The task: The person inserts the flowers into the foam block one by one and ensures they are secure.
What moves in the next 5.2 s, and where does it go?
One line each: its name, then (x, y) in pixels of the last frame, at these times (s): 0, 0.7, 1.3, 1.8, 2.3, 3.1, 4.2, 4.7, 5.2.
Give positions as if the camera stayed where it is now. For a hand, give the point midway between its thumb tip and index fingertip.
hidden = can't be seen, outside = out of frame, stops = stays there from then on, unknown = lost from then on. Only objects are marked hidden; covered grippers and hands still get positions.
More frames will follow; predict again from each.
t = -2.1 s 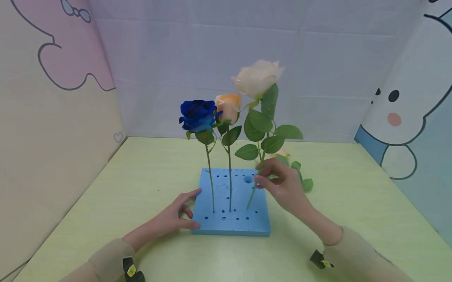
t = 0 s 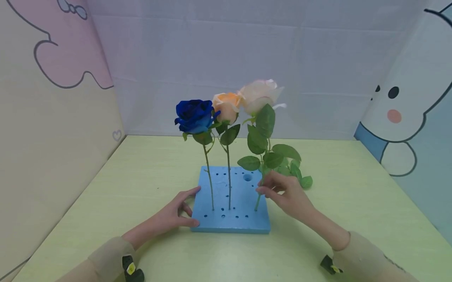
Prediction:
right hand: (259, 190) (258, 191) (259, 193) (258, 192) (258, 192) (269, 185) (289, 188) (299, 190) (302, 197)

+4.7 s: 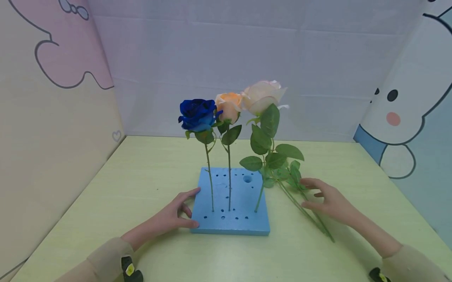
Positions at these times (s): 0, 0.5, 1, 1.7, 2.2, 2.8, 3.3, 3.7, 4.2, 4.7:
open peach rose: (299, 187) (299, 187) (299, 188) (302, 175) (287, 146) (257, 130) (243, 127) (237, 128) stops
right hand: (300, 191) (303, 198) (303, 201) (306, 188) (288, 166) (260, 156) (239, 154) (234, 155) (232, 155) (232, 159)

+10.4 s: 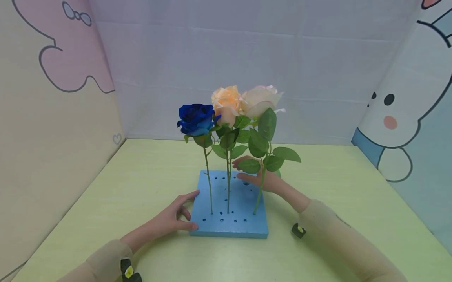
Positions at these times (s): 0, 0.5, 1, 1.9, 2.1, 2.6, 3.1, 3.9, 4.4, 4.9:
cream rose with leafy stem: hidden (285, 194) (285, 194) (285, 194) (285, 194) (285, 194) (283, 190) (280, 177) (280, 163) (276, 144)
right hand: (234, 170) (249, 169) (262, 174) (282, 189) (284, 192) (286, 199) (288, 204) (290, 199) (284, 185) (278, 170)

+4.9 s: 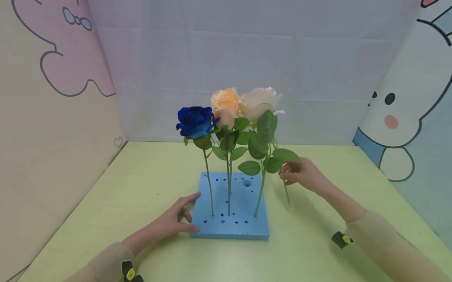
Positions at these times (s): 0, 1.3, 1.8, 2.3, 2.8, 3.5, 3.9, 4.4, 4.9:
cream rose with leafy stem: (275, 146) (261, 140) (259, 141) (257, 142) (258, 144) (260, 145) (260, 145) (263, 145) hidden
right hand: (279, 171) (257, 160) (255, 160) (253, 163) (256, 169) (254, 171) (252, 172) (255, 175) unknown

